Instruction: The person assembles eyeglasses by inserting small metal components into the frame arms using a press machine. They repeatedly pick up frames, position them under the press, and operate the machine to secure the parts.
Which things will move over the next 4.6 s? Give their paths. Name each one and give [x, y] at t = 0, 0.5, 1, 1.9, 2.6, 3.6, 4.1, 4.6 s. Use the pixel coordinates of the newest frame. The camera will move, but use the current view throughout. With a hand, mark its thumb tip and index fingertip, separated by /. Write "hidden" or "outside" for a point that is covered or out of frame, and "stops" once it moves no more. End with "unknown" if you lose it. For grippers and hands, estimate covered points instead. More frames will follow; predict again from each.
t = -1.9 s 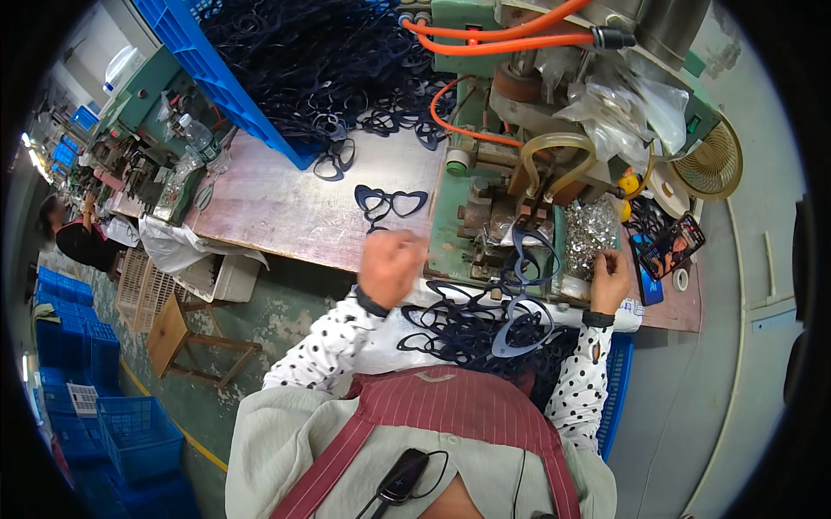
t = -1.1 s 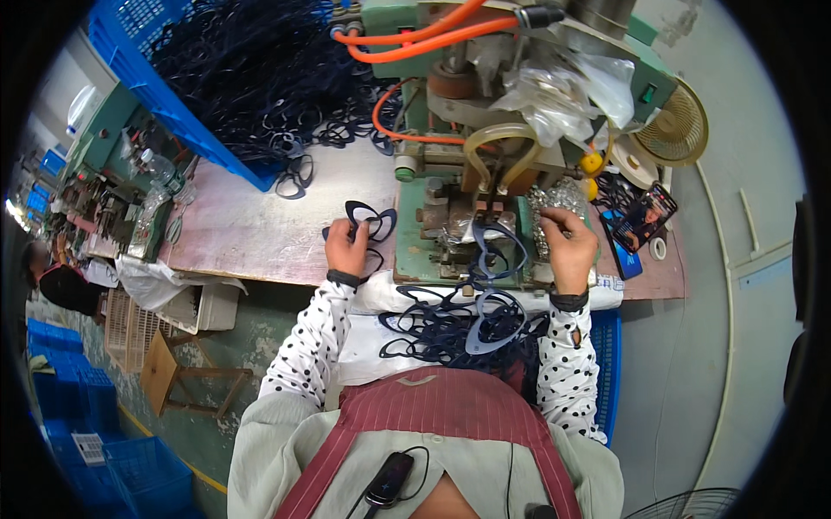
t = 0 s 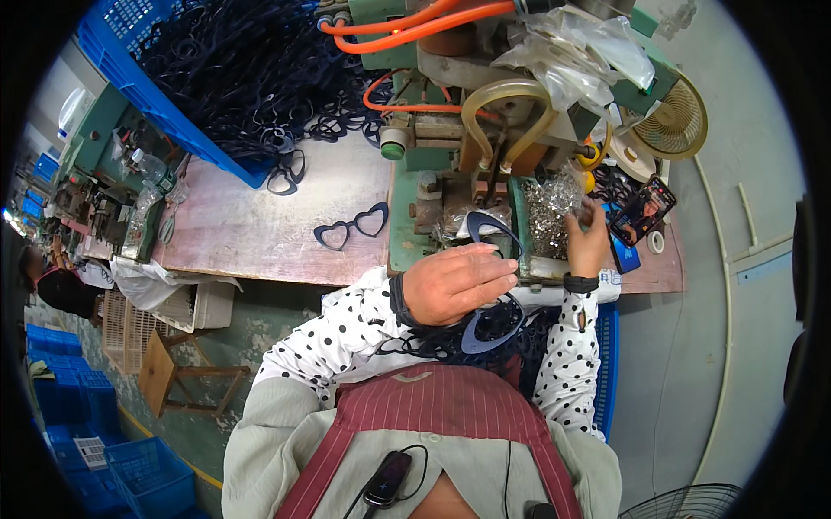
navy heart-shaped eyeglass frame: [351, 227] [351, 227] [353, 221] [478, 279] [491, 280] stops
small tangled bunch of navy frames: [454, 340] [454, 340] [454, 340] [454, 340] [454, 340] [520, 343] hidden hidden
large tangled bunch of navy frames: hidden hidden hidden hidden hidden hidden [274, 58] [288, 34]
left hand: [485, 293]/[511, 277] [488, 305]/[514, 284] [363, 217]/[350, 211] [485, 289]/[510, 271] [487, 298]/[516, 289] [509, 335]/[498, 304] [373, 208]/[378, 190] [327, 33]/[316, 34]
right hand: [569, 216]/[585, 203] [561, 229]/[565, 231] [570, 226]/[570, 223] [494, 222]/[511, 196] [563, 224]/[575, 211] [544, 216]/[548, 213] [563, 226]/[565, 228] [571, 249]/[581, 246]

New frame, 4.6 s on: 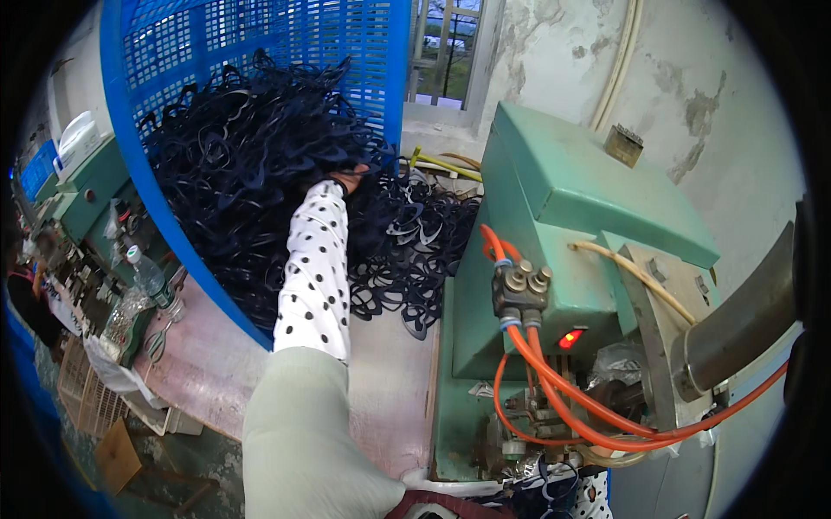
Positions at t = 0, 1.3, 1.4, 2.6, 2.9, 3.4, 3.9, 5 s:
navy heart-shaped eyeglass frame: hidden [366, 445] [366, 445] [445, 443] [505, 429] [524, 503] [536, 487] [533, 482]
navy heart-shaped eyeglass frame: hidden hidden hidden hidden hidden [456, 453] [456, 453] [399, 398]
large tangled bunch of navy frames: [331, 162] [381, 369] stops
left hand: [370, 170]/[354, 164] [327, 383]/[312, 367] [314, 405]/[293, 388] [441, 446]/[442, 436] [509, 438]/[509, 423] [523, 510]/[548, 504] [537, 502]/[562, 491] [410, 399]/[405, 385]
right hand: [584, 423]/[593, 418] [589, 402]/[590, 397] [590, 403]/[591, 397] [572, 423]/[574, 413] [542, 440]/[561, 419] [543, 434]/[571, 409] [596, 412]/[603, 402] [590, 410]/[590, 406]

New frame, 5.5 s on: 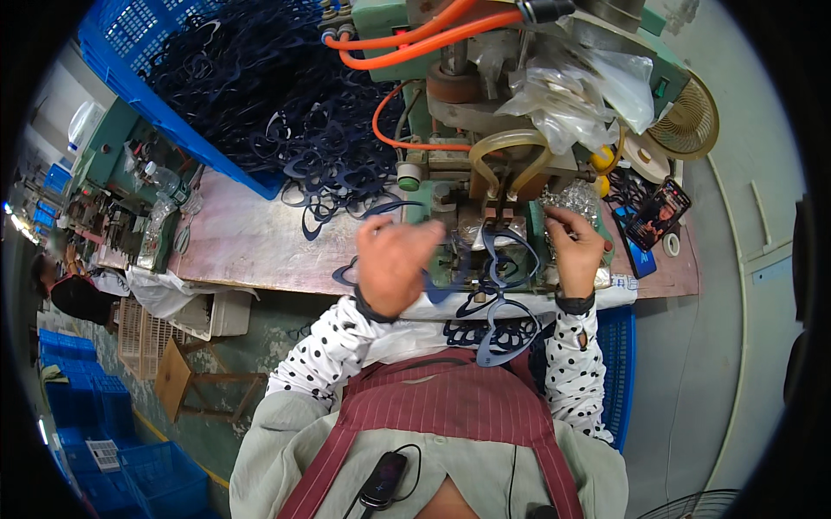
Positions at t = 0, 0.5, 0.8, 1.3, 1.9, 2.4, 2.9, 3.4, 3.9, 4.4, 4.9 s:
navy heart-shaped eyeglass frame: [415, 249] [495, 315] [505, 297] [507, 296] [508, 296] [508, 296] [508, 296] hidden hidden hidden hidden
navy heart-shaped eyeglass frame: [360, 263] [368, 252] [368, 252] [368, 252] [361, 257] [375, 238] [379, 216] [504, 299] [505, 298] stops
large tangled bunch of navy frames: [335, 169] [335, 169] [335, 169] [335, 169] [335, 169] [335, 169] [335, 169] [335, 169] [335, 169] [337, 165] [337, 195]
left hand: [416, 252]/[436, 229] [496, 323]/[521, 311] [493, 313]/[533, 305] [491, 311]/[533, 303] [335, 297]/[341, 284] [381, 217]/[375, 215] [380, 219]/[379, 212] [498, 311]/[523, 297] [506, 313]/[527, 293] [390, 161]/[374, 150] [358, 241]/[357, 235]
right hand: [549, 223]/[549, 211] [498, 223]/[525, 194] [539, 213]/[559, 188] [564, 238]/[570, 234] [578, 236]/[580, 231] [554, 226]/[553, 215] [509, 235]/[528, 209] [530, 221]/[550, 189] [565, 247]/[573, 242] [577, 234]/[578, 229] [582, 235]/[581, 230]

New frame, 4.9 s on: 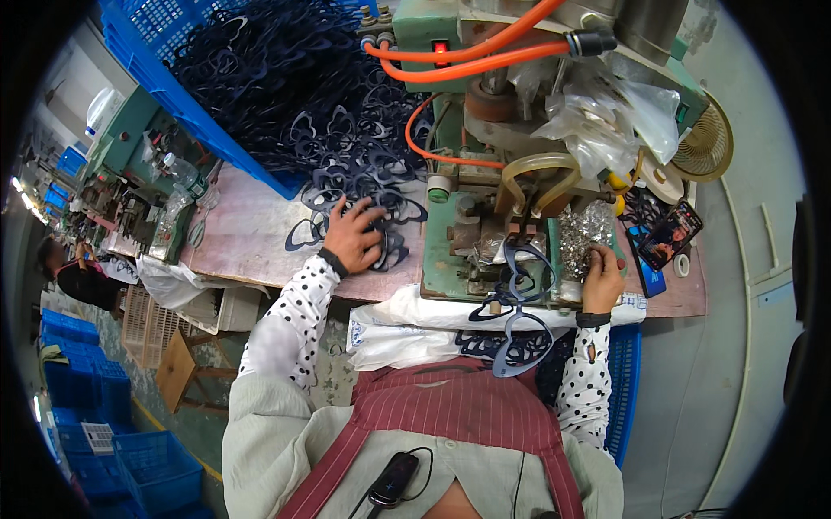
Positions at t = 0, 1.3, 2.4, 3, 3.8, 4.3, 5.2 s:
navy heart-shaped eyeglass frame: [377, 241] [431, 177] [521, 307] [523, 309] [523, 309] hidden hidden
navy heart-shaped eyeglass frame: hidden hidden hidden hidden [489, 270] [518, 339] [523, 309]
left hand: [375, 247]/[374, 241] [441, 191]/[444, 175] [521, 327]/[544, 308] [419, 202]/[407, 184] [498, 302]/[523, 292] [513, 347]/[539, 339] [507, 333]/[539, 321]
right hand: [596, 252]/[595, 247] [512, 239]/[538, 229] [586, 267]/[594, 260] [596, 249]/[599, 247] [538, 245]/[550, 222] [516, 239]/[543, 210] [592, 255]/[595, 255]

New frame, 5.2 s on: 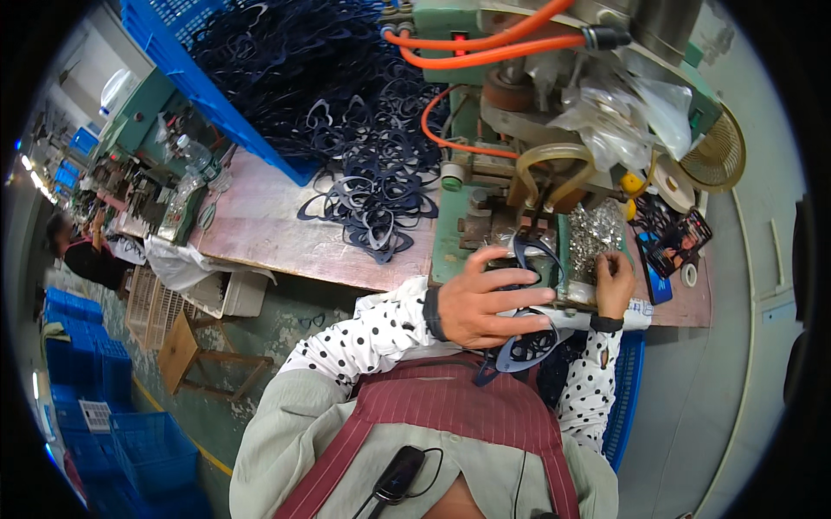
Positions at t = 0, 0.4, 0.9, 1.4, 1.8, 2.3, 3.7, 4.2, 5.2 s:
navy heart-shaped eyeglass frame: hidden hidden [401, 229] [509, 299] [522, 315] [529, 305] [527, 310] hidden hidden
navy heart-shaped eyeglass frame: hidden hidden hidden hidden hidden hidden [487, 260] [514, 327] [528, 304]
large tangled bunch of navy frames: [373, 199] [375, 199] [391, 194] stops
left hand: [513, 329]/[545, 318] [362, 225]/[372, 217] [408, 223]/[414, 208] [528, 329]/[550, 303] [521, 332]/[546, 328] [517, 319]/[548, 314] [506, 299]/[535, 285] [522, 336]/[541, 331] [460, 280]/[473, 269]
right hand: [601, 257]/[603, 258] [609, 256]/[611, 252] [588, 241]/[590, 230] [535, 245]/[555, 219] [555, 232]/[577, 205] [587, 267]/[597, 260] [547, 248]/[550, 227] [527, 234]/[558, 206] [605, 251]/[607, 251]

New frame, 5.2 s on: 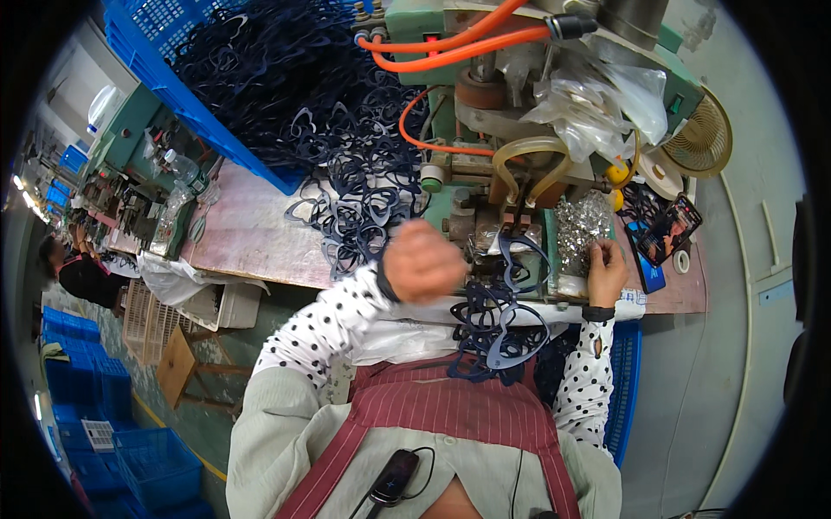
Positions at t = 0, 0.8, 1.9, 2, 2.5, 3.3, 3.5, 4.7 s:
navy heart-shaped eyeglass frame: hidden [336, 126] [448, 203] [447, 202] [415, 221] [459, 367] [515, 305] [491, 295]
left hand: [450, 279]/[462, 268] [339, 141]/[335, 152] [442, 185]/[442, 174] [442, 186]/[442, 175] [408, 221]/[422, 211] [461, 370]/[473, 380] [505, 324]/[526, 319] [494, 293]/[508, 276]
right hand: [596, 244]/[598, 244] [592, 242]/[593, 239] [513, 230]/[538, 205] [512, 229]/[541, 204] [518, 229]/[547, 204] [537, 226]/[560, 205] [575, 222]/[593, 207] [544, 361]/[539, 353]

